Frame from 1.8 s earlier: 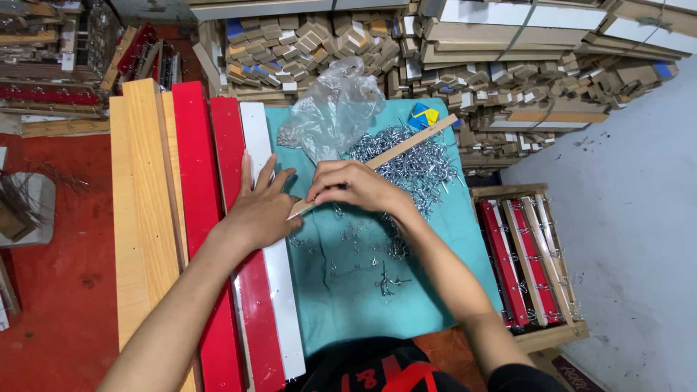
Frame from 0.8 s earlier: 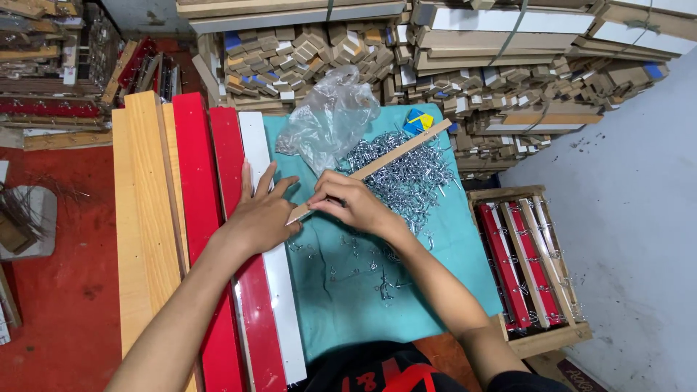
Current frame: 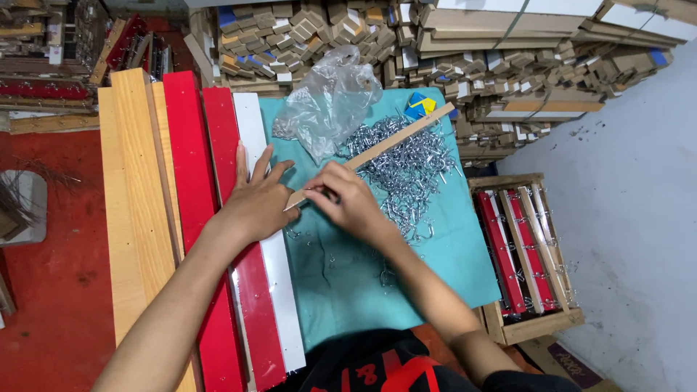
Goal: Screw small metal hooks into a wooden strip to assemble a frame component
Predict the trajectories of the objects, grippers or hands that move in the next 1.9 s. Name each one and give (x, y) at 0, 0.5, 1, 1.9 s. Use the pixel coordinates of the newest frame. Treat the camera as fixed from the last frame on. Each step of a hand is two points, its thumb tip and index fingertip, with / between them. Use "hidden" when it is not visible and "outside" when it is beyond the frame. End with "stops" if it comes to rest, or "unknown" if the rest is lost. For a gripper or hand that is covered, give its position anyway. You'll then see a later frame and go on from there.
left hand: (296, 214)/(288, 202) (298, 216)/(291, 201) (302, 213)/(290, 205) (312, 203)/(306, 200)
right hand: (301, 193)/(307, 188) (311, 191)/(310, 191) (304, 188)/(315, 185) (364, 177)/(355, 154)

